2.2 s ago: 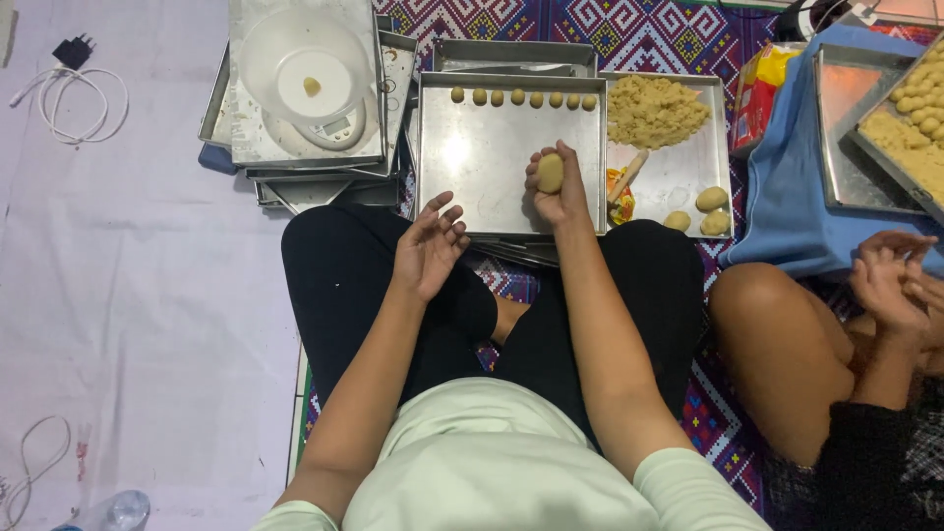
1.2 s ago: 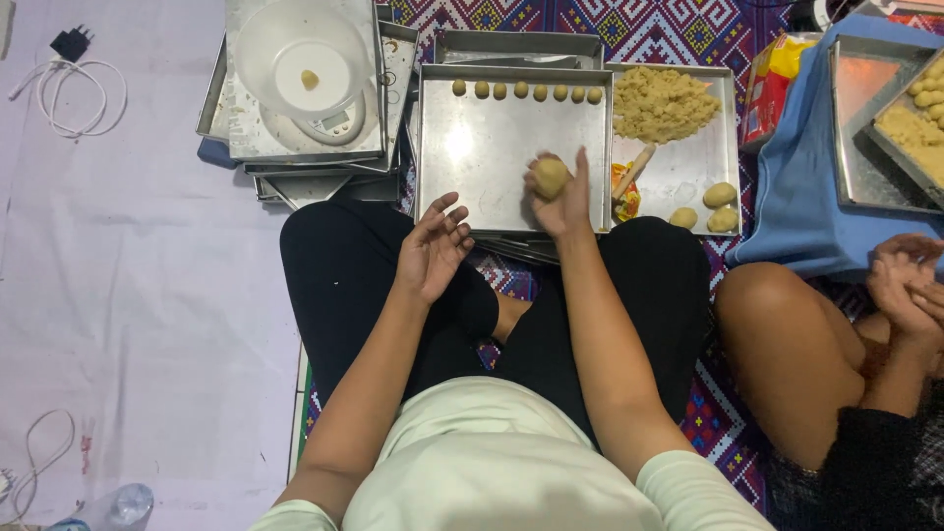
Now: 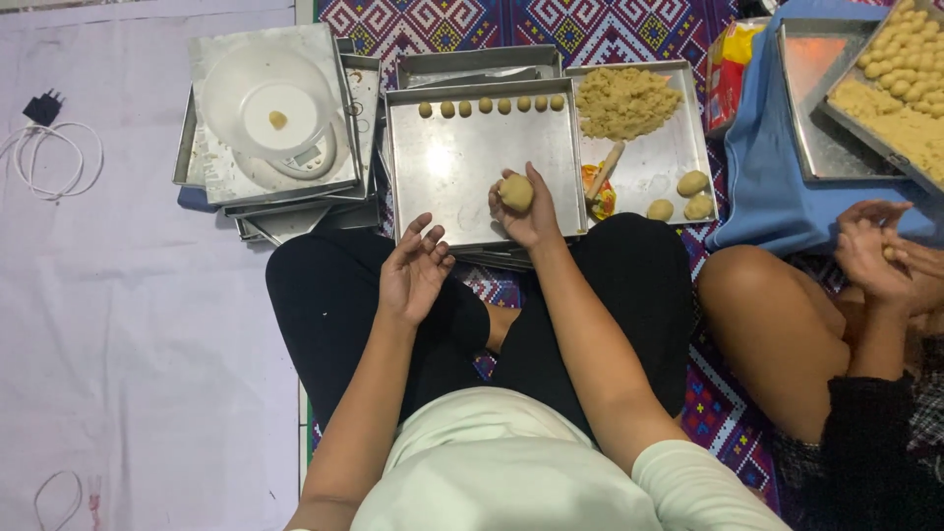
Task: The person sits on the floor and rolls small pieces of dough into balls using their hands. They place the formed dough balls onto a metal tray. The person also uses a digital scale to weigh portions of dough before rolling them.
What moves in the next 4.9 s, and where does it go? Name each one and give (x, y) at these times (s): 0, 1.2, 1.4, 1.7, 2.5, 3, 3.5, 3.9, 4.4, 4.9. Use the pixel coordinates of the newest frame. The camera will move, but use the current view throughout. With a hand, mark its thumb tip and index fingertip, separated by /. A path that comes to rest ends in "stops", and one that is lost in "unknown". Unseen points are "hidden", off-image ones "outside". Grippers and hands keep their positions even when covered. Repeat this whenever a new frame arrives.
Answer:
large yellow dough lump: (515, 192) (522, 202) (524, 202) (518, 181) (515, 194) (503, 186) (520, 207) (505, 173) (518, 204) (510, 186)
right hand: (524, 162)/(503, 170) (535, 157)/(519, 182) (535, 157)/(523, 186) (530, 159)/(508, 157) (523, 164)/(508, 166) (524, 164)/(502, 157) (521, 160)/(515, 188) (519, 165)/(504, 153) (519, 160)/(513, 186) (522, 160)/(500, 163)

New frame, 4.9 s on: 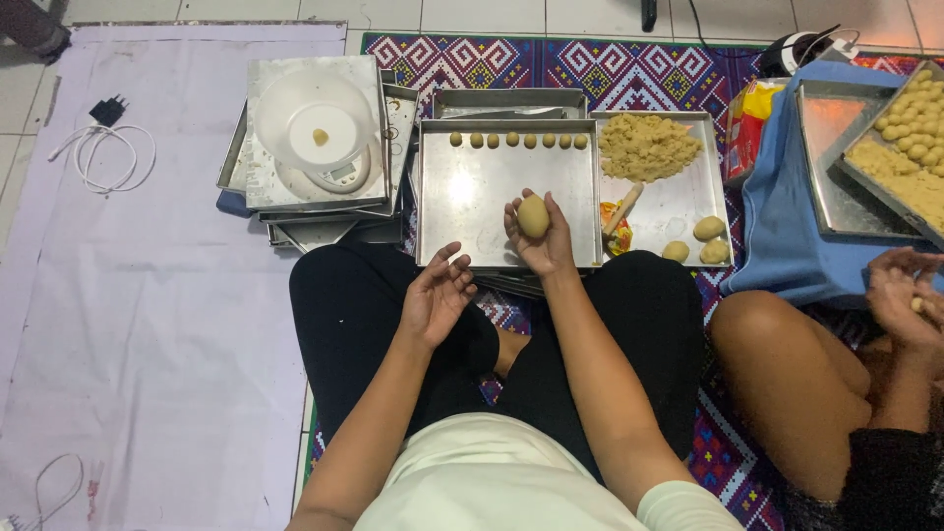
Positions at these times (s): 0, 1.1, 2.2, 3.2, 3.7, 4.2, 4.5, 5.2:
large yellow dough lump: (533, 215) (533, 227) (532, 217) (544, 233) (545, 229) (544, 219) (530, 216) (492, 232)
left hand: (447, 263)/(458, 244) (448, 265)/(459, 246) (450, 264)/(462, 245) (447, 265)/(458, 246) (446, 264)/(458, 245) (447, 265)/(458, 246) (447, 265)/(458, 246) (473, 244)/(481, 221)
right hand: (546, 192)/(525, 193) (545, 190)/(526, 195) (553, 192)/(536, 196) (548, 193)/(544, 212) (554, 191)/(544, 207) (562, 190)/(543, 193) (542, 195)/(525, 195) (491, 241)/(488, 221)

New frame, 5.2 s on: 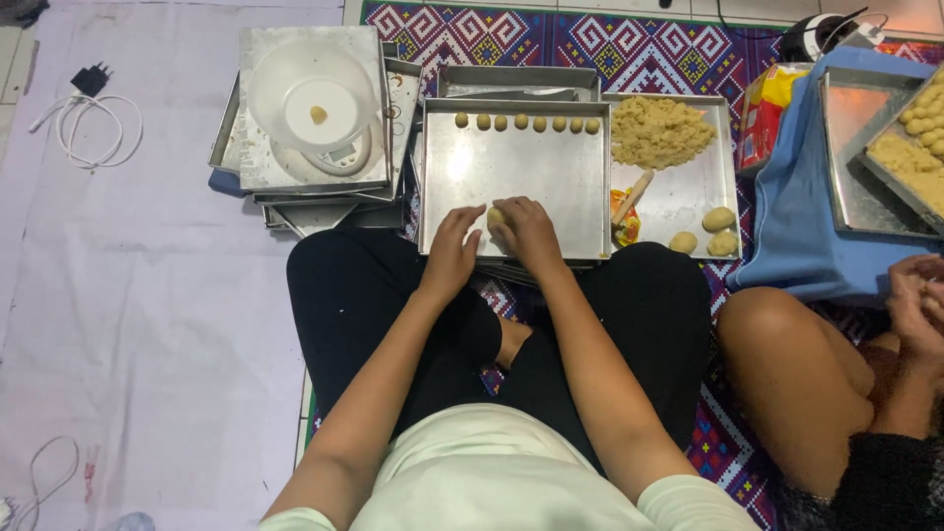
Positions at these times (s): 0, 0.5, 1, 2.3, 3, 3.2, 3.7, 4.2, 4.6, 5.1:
large yellow dough lump: (497, 218) (498, 217) (503, 231) hidden hidden hidden hidden hidden hidden (506, 193)
small yellow dough piece: hidden hidden hidden (483, 229) (489, 211) (490, 205) (495, 192) (489, 189) (476, 197) (462, 205)
left hand: (477, 231)/(487, 208) (492, 228)/(495, 209) (498, 225)/(497, 213) (467, 171)/(527, 165) (461, 170)/(518, 161) (455, 157)/(509, 145) (467, 138)/(516, 128) (478, 133)/(524, 126) (477, 135)/(526, 133) (450, 151)/(484, 142)
right hand: (496, 228)/(493, 206) (500, 228)/(498, 209) (503, 219)/(498, 210) (493, 239)/(479, 222) (476, 233)/(464, 224) (466, 227)/(464, 210) (483, 189)/(486, 171) (501, 191)/(487, 181) (490, 187)/(481, 183) (507, 223)/(506, 215)

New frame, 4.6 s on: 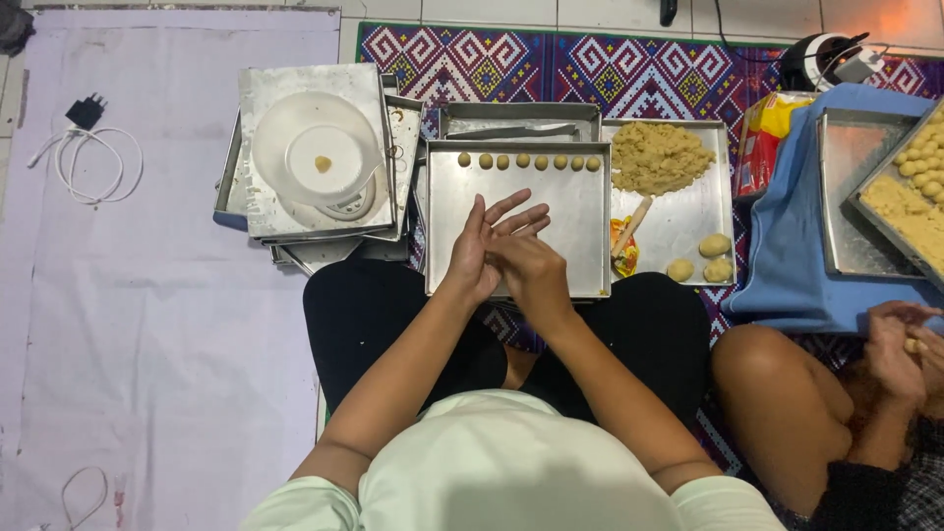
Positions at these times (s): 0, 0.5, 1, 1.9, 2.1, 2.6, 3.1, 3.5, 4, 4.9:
small yellow dough piece: (478, 254) (464, 256) (476, 261) hidden hidden hidden (483, 285) (479, 283) (494, 266) (498, 268)
left hand: (478, 197)/(526, 192) (451, 206)/(485, 193) (466, 207)/(502, 195) (470, 223)/(517, 213) (476, 229)/(522, 219) (473, 233)/(518, 222) (475, 229)/(516, 219) (470, 230)/(511, 219) (480, 249)/(505, 243) (493, 262)/(499, 255)
right hand: (492, 253)/(483, 250) (508, 264)/(506, 258) (514, 240)/(515, 232) (483, 286)/(474, 276) (484, 287)/(475, 283) (479, 285)/(475, 274) (483, 290)/(476, 279) (475, 283)/(471, 272) (491, 272)/(488, 251) (502, 267)/(498, 260)

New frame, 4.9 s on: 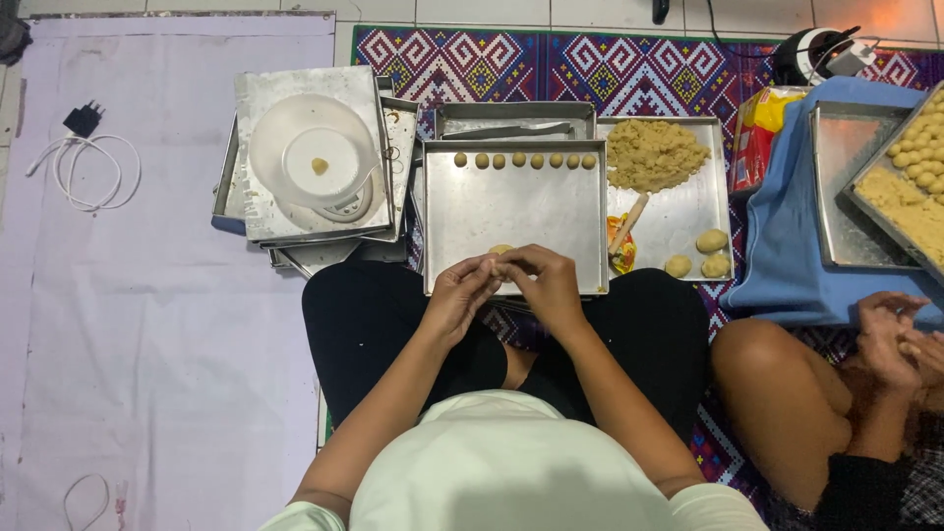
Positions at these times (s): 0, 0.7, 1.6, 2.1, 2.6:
small yellow dough piece: (496, 267) (476, 260) (381, 204) (321, 169) (305, 146)
left hand: (490, 261)/(497, 255) (468, 255)/(476, 247) (475, 261)/(481, 256) (331, 167)/(324, 154) (296, 135)/(290, 119)
right hand: (500, 266)/(495, 259) (506, 262)/(505, 258) (486, 267)/(477, 258) (530, 253)/(526, 231) (528, 262)/(524, 238)

